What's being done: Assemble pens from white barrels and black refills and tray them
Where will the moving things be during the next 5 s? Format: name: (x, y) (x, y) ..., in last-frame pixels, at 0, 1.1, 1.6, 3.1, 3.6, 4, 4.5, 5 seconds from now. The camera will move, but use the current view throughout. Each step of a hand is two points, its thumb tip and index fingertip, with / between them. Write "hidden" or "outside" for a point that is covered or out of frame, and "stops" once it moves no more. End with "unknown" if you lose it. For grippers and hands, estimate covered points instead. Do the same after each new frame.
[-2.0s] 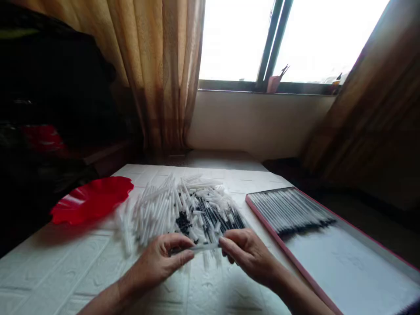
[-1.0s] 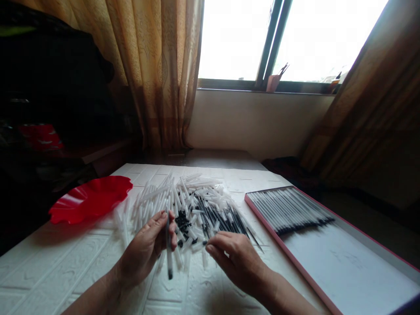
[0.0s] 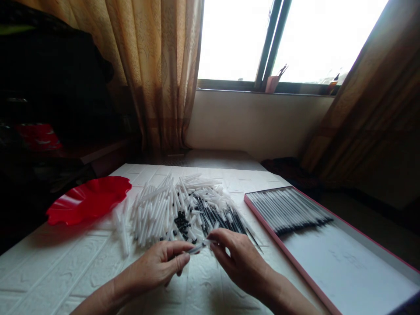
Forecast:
white pen barrel with black refill and end plug: (188, 252) (194, 261) (197, 253) (314, 200) (311, 202) hidden hidden hidden
translucent pen cap: (210, 242) (201, 260) (203, 251) hidden hidden hidden hidden hidden
left hand: (194, 257)/(200, 255) (192, 265)/(188, 277) (193, 260)/(192, 268) unknown
right hand: (213, 246)/(208, 246) (206, 260)/(200, 265) (207, 254)/(199, 256) (304, 193)/(305, 191) (304, 199)/(304, 195) (304, 196)/(306, 193) (268, 195)/(269, 200) (205, 229)/(204, 227)

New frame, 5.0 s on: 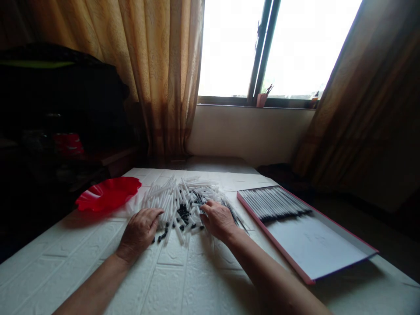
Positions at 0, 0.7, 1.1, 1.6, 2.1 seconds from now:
black pen refill: hidden hidden (217, 210) (236, 197) (220, 225)
white pen barrel: hidden hidden (181, 223) (178, 217) (160, 221)
left hand: (156, 218)/(163, 213) (172, 236)/(169, 233) (171, 237)/(169, 237) (167, 226)/(166, 225) (165, 225)/(165, 223)
right hand: (203, 216)/(202, 215) (210, 218)/(209, 220) (215, 208)/(217, 212) (236, 188)/(235, 192) (217, 226)/(214, 231)

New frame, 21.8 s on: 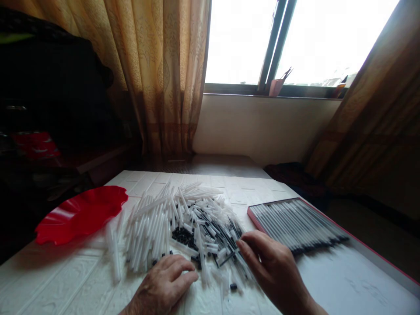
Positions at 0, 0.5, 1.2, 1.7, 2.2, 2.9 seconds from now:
black pen refill: (231, 255) (235, 281) (223, 288) (245, 242) (250, 238) hidden
white pen barrel: hidden hidden (210, 263) (203, 251) (209, 259) (203, 253)
left hand: (186, 286)/(197, 278) (205, 257)/(211, 257) (202, 271)/(212, 271) (197, 259)/(202, 251) (201, 266)/(206, 263) (201, 262)/(208, 265)
right hand: (240, 243)/(240, 250) (218, 277)/(217, 278) (222, 281)/(210, 280) (226, 246)/(221, 251) (232, 240)/(228, 248) (237, 277)/(233, 284)

